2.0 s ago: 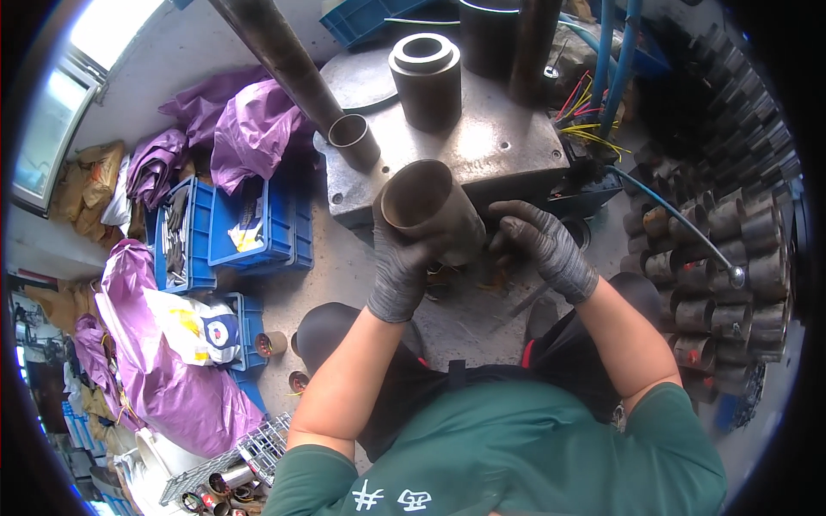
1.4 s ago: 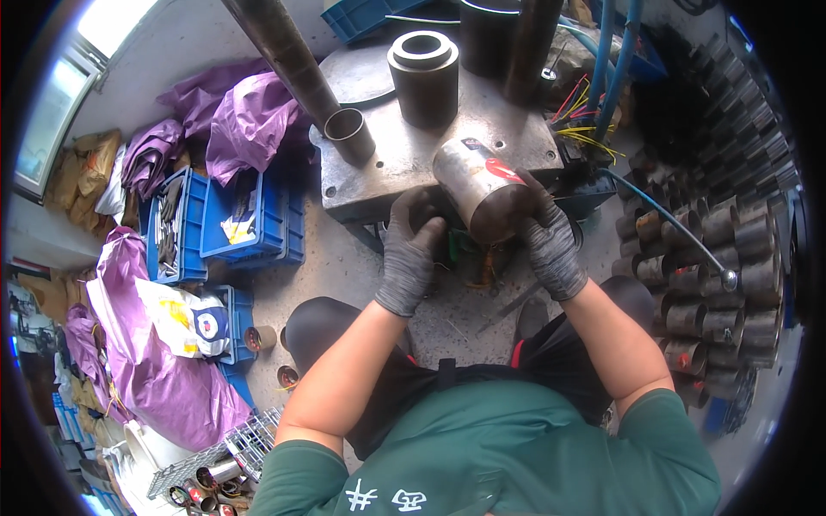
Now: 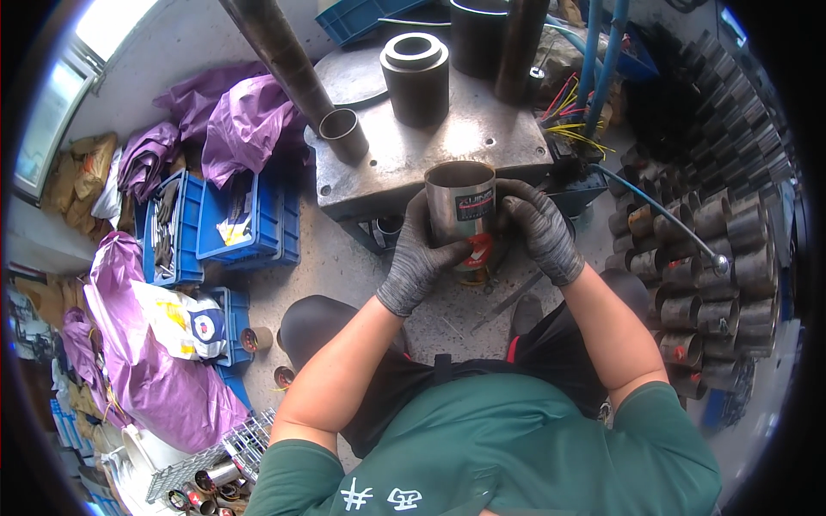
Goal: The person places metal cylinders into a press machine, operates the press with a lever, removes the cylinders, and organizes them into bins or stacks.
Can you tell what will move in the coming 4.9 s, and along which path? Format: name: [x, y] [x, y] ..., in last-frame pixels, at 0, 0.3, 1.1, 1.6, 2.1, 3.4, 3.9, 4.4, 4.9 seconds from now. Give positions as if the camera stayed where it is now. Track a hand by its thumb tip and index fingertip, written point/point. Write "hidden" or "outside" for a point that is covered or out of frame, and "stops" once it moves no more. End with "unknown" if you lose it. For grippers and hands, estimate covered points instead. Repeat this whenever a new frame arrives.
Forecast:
steel motor casing with red and black labels: [462, 214] [462, 214] [488, 219] [643, 261] [604, 377] hidden hidden hidden hidden
wide thick-walled dark steel sleeve: [417, 86] [417, 86] [417, 86] [417, 86] [417, 86] [417, 86] [417, 86] [420, 96] [440, 104]
narrow thick-walled steel sleeve: [413, 49] [413, 49] [413, 49] [413, 49] [413, 49] [413, 49] [413, 49] [449, 70] [482, 93]
left hand: [469, 249]/[437, 187] [471, 250]/[440, 187] [478, 254]/[473, 192] [450, 247]/[458, 199] [433, 268]/[448, 236] [450, 283]/[459, 260] [405, 153]/[399, 138] [392, 136]/[386, 131] [407, 139]/[395, 130]
right hand: [508, 200]/[489, 185] [510, 196]/[490, 186] [513, 212]/[500, 200] [643, 264]/[639, 260] [611, 383]/[603, 380] [597, 312]/[590, 311] [501, 159]/[493, 135] [396, 71]/[394, 45] [457, 127]/[464, 68]

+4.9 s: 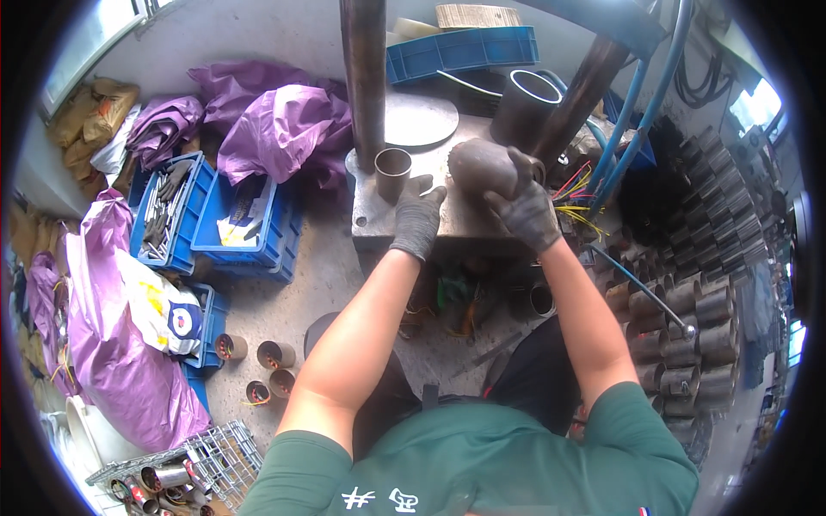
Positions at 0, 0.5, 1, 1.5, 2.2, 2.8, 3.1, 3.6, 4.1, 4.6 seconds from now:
wide thick-walled dark steel sleeve: [483, 169] [505, 203] [505, 195] [491, 189] [495, 194] [461, 157] [462, 144] stops
narrow thick-walled steel sleeve: [523, 170] [551, 214] [552, 222] [546, 225] [562, 228] [553, 196] [539, 181] stops
copper-wound stator with wires: hidden [452, 160] [451, 165] [423, 214] [440, 212] [440, 212] [440, 212] [436, 217] [505, 252] [509, 256]
left hand: [442, 192]/[432, 180] [459, 202]/[453, 173] [451, 193]/[450, 167] [413, 215]/[406, 201] [543, 220]/[543, 201] [456, 143]/[453, 128] [443, 166]/[441, 150] [414, 234]/[415, 217] [453, 232]/[472, 227] [466, 230]/[480, 225]
right hand: [493, 194]/[516, 145] [526, 212]/[542, 184] [549, 209]/[550, 183] [564, 206]/[557, 205] [584, 219]/[581, 218] [549, 200]/[570, 163] [554, 190]/[570, 163] [519, 222]/[517, 208] [514, 244]/[499, 221] [509, 245]/[500, 228]

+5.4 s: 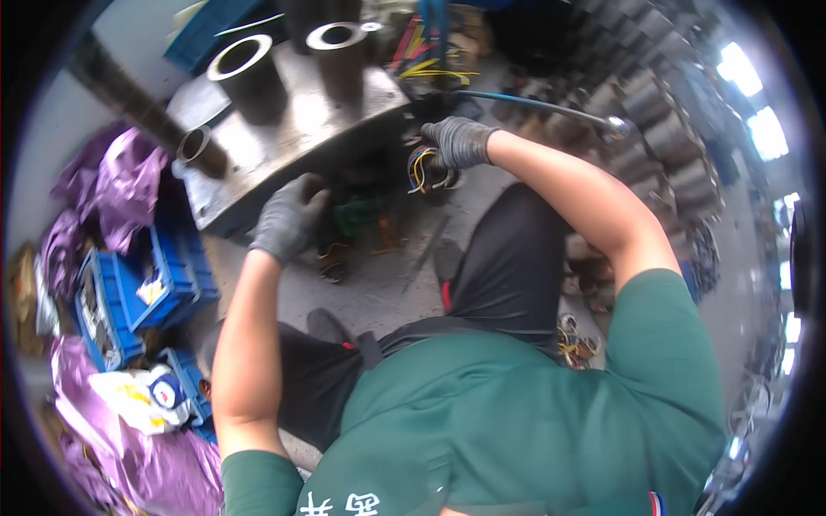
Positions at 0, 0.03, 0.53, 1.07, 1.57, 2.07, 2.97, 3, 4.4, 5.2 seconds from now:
copper-wound stator with wires: [430, 169] [451, 167] [564, 322] hidden hidden hidden hidden hidden hidden hidden
beige motor casing with wires: [262, 391] [262, 391] [262, 391] [262, 391] [262, 391] [262, 391] [273, 370] [271, 373] [192, 201] [313, 208]
left hand: [327, 192]/[324, 183] [326, 198]/[321, 187] [320, 239]/[319, 229] [304, 251]/[304, 240] [301, 235]/[302, 221] [201, 354]/[200, 354] [285, 370]/[271, 376] [284, 371]/[272, 377] [149, 232]/[179, 183] [334, 215]/[340, 173]
right hand: [431, 164]/[426, 140] [455, 161]/[450, 140] [565, 316]/[570, 314] [579, 361]/[578, 364] [580, 344]/[584, 341] [505, 193]/[503, 189] [439, 164]/[436, 161] [436, 165]/[434, 163] [364, 229]/[350, 216] [353, 217]/[305, 140]

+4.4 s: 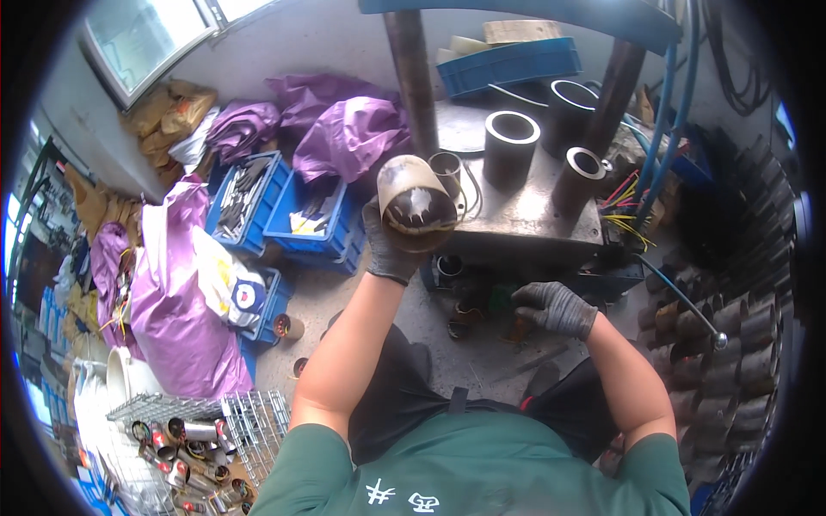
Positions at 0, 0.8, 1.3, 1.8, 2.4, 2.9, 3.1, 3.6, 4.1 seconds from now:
beige motor casing with wires: [416, 203] [499, 273] [530, 234] [530, 99] [520, 104] [522, 106] [523, 105] [512, 101] [512, 101]
left hand: [373, 197]/[414, 182] [511, 291]/[531, 265] [514, 264]/[523, 267] [529, 283]/[526, 277] [545, 282]/[527, 275] [530, 307]/[524, 294] [531, 309]/[523, 295] [523, 318]/[516, 303] [505, 320]/[497, 303]
right hand: [521, 314]/[515, 299] [530, 303]/[524, 225] [548, 264]/[560, 208] [559, 120]/[541, 68] [520, 101]/[514, 57] [506, 80]/[515, 63] [507, 80]/[517, 59] [660, 243]/[661, 215] [719, 291]/[731, 279]

